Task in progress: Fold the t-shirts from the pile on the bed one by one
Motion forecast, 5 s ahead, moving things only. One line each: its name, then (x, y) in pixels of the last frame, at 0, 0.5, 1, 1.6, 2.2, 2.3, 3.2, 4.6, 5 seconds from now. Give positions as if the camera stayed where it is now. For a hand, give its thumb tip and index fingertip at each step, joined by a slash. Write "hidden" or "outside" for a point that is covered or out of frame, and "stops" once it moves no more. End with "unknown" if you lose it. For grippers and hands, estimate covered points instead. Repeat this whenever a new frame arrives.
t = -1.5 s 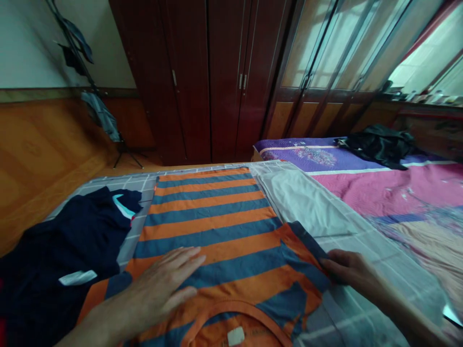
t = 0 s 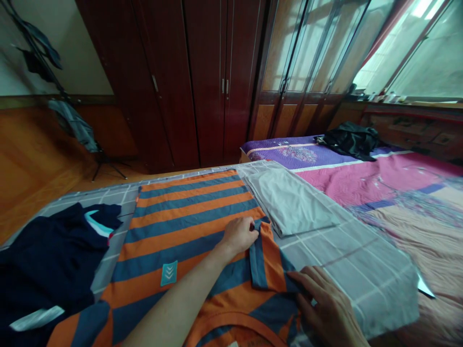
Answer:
orange and blue striped t-shirt: (194, 251) (196, 249) (196, 248) (193, 255) (194, 256) (194, 256) (198, 247) (213, 227) (214, 226)
left hand: (255, 230)/(254, 229) (259, 240)/(259, 221) (247, 234)/(260, 225) (246, 234)/(258, 222) (246, 228)/(257, 219) (254, 229)/(262, 222) (256, 274)/(259, 227) (74, 322)/(78, 320) (69, 342)/(72, 336)
right hand: (302, 290)/(287, 277) (298, 289)/(286, 272) (295, 292)/(286, 282) (302, 309)/(282, 294) (293, 311)/(281, 309) (291, 313)/(277, 306) (268, 294)/(257, 296) unknown

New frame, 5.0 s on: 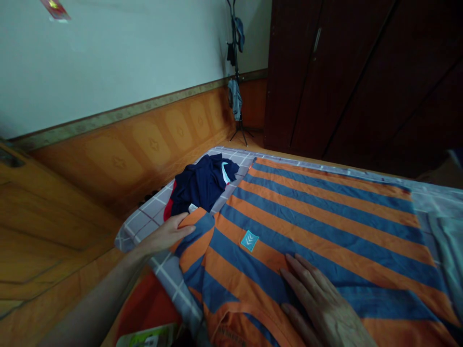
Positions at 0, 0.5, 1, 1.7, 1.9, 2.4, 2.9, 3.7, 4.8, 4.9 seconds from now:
left hand: (198, 229)/(199, 226) (221, 229)/(224, 221) (222, 226)/(230, 223) (234, 228)/(230, 224) (226, 281)/(222, 267) (238, 280)/(235, 276) (232, 223)/(237, 220) (246, 245)/(245, 250) (222, 260)/(219, 260) (220, 262)/(218, 263)

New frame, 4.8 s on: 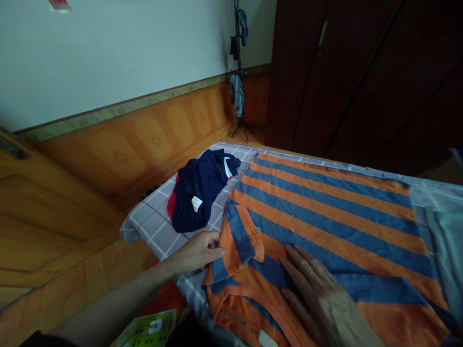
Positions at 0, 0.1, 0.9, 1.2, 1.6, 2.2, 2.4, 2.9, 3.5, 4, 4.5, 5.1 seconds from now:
orange and blue striped t-shirt: (315, 243) (316, 243) (316, 243) (318, 243) (315, 244) (312, 243) (309, 243) (303, 244) (305, 241) (307, 240) (303, 240) (301, 241)
left hand: (224, 249)/(222, 249) (223, 251)/(220, 251) (250, 268)/(245, 243) (239, 228)/(239, 228) (201, 204)/(209, 198) (191, 220)/(194, 216) (193, 231)/(193, 222) (206, 227)/(209, 221) (225, 212)/(237, 207) (232, 209)/(229, 208) (238, 210)/(238, 213) (249, 238)/(255, 213)
right hand: (287, 290)/(281, 261) (286, 290)/(281, 262) (288, 288)/(281, 261) (288, 288)/(281, 261) (289, 287)/(280, 262) (260, 303)/(251, 262) (202, 317)/(202, 263) (181, 330)/(187, 278) (239, 281)/(227, 264) (246, 277)/(231, 259) (243, 279)/(233, 264) (244, 274)/(245, 280)

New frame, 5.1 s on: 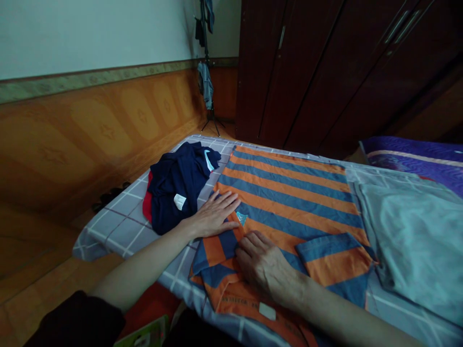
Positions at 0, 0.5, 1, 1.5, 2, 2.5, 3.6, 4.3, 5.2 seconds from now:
orange and blue striped t-shirt: (284, 220) (280, 223) (275, 228) (274, 232) (275, 235) (277, 238) (277, 208) (285, 206) (292, 198)
left hand: (239, 226)/(241, 202) (214, 318)/(222, 296) (204, 290)/(225, 286) (198, 267)/(221, 265) unknown
right hand: (240, 259)/(241, 264) outside/(303, 328) outside/(322, 321) (348, 343)/(329, 315) unknown

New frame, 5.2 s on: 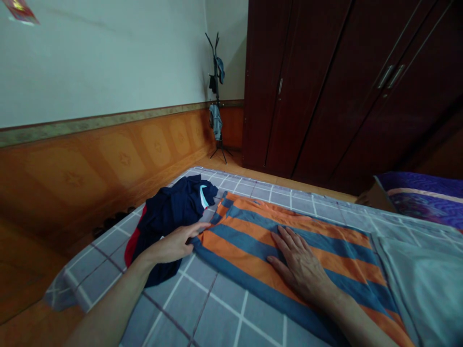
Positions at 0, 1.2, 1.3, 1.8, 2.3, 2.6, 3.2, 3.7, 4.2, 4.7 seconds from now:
orange and blue striped t-shirt: (286, 256) (285, 258) (283, 258) (267, 250) stops
left hand: (196, 249)/(215, 228) (198, 240)/(196, 244) (202, 235)/(207, 236) (212, 230)/(217, 228) unknown
right hand: (270, 256)/(272, 236) (270, 256)/(272, 235) (271, 257)/(271, 235) (271, 257)/(272, 236) (271, 259)/(273, 235) (271, 261)/(274, 237) (271, 261)/(275, 237) (290, 242)/(306, 226) (273, 240)/(281, 222) (303, 263)/(319, 241)

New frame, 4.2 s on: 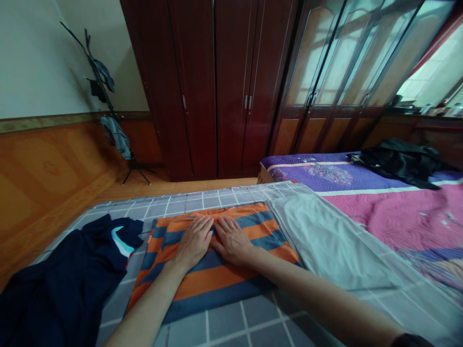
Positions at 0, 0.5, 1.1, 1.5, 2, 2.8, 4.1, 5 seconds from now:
right hand: (214, 242)/(216, 222) (239, 245)/(244, 222) (296, 250)/(292, 249) (294, 250)/(293, 253) (290, 252)/(292, 252) (270, 305)/(272, 262) (236, 226)/(242, 215) (231, 224)/(230, 214)

